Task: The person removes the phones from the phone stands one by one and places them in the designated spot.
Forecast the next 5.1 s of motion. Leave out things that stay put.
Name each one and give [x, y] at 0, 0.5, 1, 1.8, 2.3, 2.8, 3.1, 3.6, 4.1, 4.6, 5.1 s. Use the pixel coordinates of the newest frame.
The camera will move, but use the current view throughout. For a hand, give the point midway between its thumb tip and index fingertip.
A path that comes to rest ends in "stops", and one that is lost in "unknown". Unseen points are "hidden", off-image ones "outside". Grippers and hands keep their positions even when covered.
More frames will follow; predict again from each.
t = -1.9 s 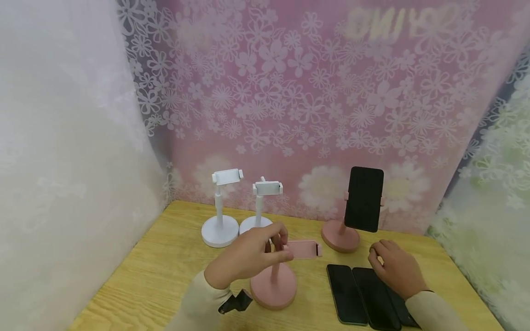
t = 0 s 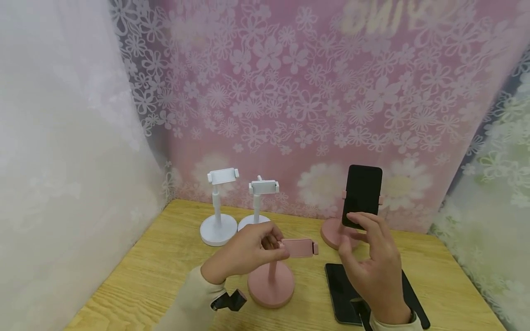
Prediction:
pink phone stand: [272, 271] [286, 249] [295, 237] stops
left hand: [292, 248] [300, 223] [309, 210] [305, 213] [278, 220] [271, 225] [269, 225] [269, 227] [269, 229] [270, 230] [272, 234]
right hand: [351, 226] [359, 227] [354, 228] [348, 230] [348, 229] [341, 230] [338, 230] stops

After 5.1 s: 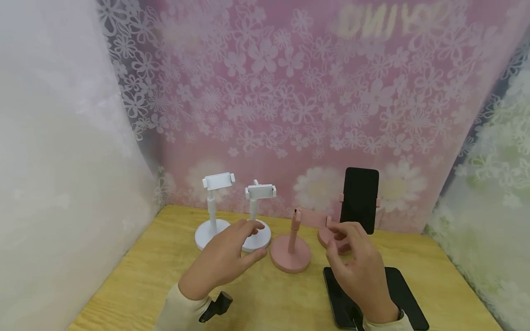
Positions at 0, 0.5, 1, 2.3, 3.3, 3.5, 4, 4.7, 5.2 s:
pink phone stand: [338, 227] [338, 227] [338, 227] [339, 229] [373, 238] [398, 246] [385, 285] [289, 297] [274, 295]
black smartphone: [359, 200] [359, 200] [359, 200] [354, 199] [393, 200] [417, 203] [411, 235] [299, 265] [285, 276]
left hand: [271, 240] [270, 240] [273, 242] [274, 249] [273, 254] [274, 254] [274, 255] [272, 258] [271, 263]
right hand: [335, 234] [347, 227] [389, 201] [371, 205] [409, 201] [440, 213] [442, 250] [325, 271] [313, 282]

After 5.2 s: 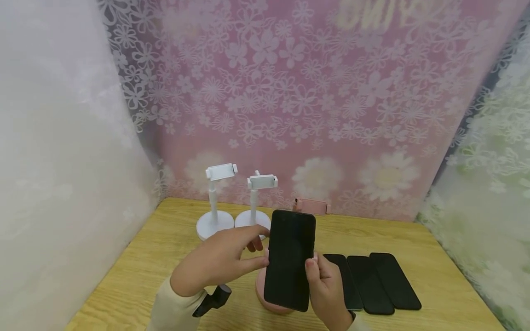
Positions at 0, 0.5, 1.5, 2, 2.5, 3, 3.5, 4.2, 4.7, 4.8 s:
pink phone stand: [280, 278] [279, 276] [281, 273] [281, 270] [277, 272] [277, 271] [279, 268] stops
black smartphone: [290, 260] [290, 260] [291, 259] [292, 257] [292, 256] [294, 255] [291, 253] stops
left hand: [275, 248] [277, 251] [275, 255] [275, 257] [274, 258] [277, 262] [275, 258] [276, 254] stops
right hand: [315, 266] [323, 234] [316, 261] [316, 260] [314, 253] [315, 251] stops

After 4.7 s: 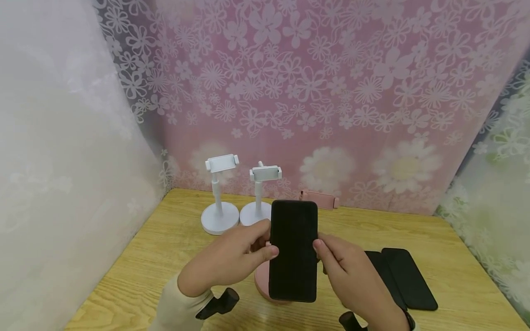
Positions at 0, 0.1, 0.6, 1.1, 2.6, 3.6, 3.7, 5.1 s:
right hand: [319, 249] [318, 249] [315, 242] [315, 244] [318, 228] [278, 215] stops

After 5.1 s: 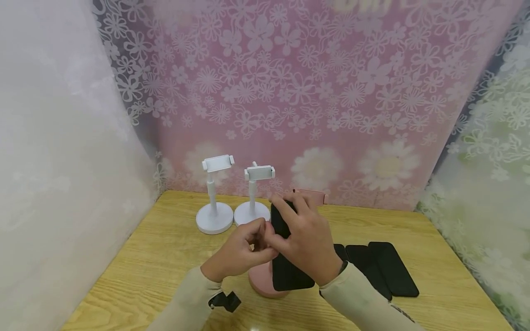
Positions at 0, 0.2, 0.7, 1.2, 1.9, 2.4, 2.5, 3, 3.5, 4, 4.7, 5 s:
black smartphone: [291, 246] [292, 246] [291, 245] [296, 246] [296, 246] [296, 248] [296, 249] [296, 250] [297, 253] [298, 255] [296, 268] [310, 283]
left hand: [277, 246] [278, 245] [275, 246] [276, 246] [275, 244] [279, 243] [280, 244] [280, 244] [282, 245] [282, 246] [287, 242] [288, 243]
right hand: [275, 211] [275, 211] [275, 212] [277, 211] [279, 210] [282, 211] [282, 211] [283, 211] [282, 212] [282, 214] [276, 241] [289, 256]

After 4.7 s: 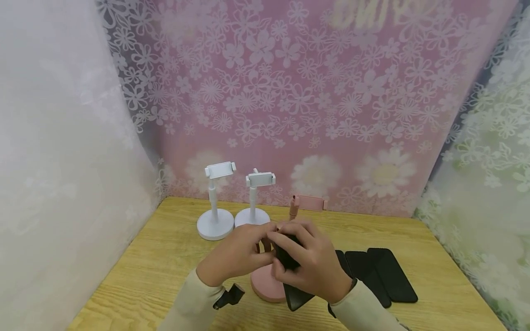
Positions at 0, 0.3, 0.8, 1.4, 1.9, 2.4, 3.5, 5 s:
black smartphone: [297, 270] [311, 284] [340, 300] [389, 311] [431, 310] [432, 296] [423, 281] [427, 273]
right hand: [278, 244] [290, 259] [319, 274] [370, 287] [409, 279] [409, 263] [399, 255] [345, 256]

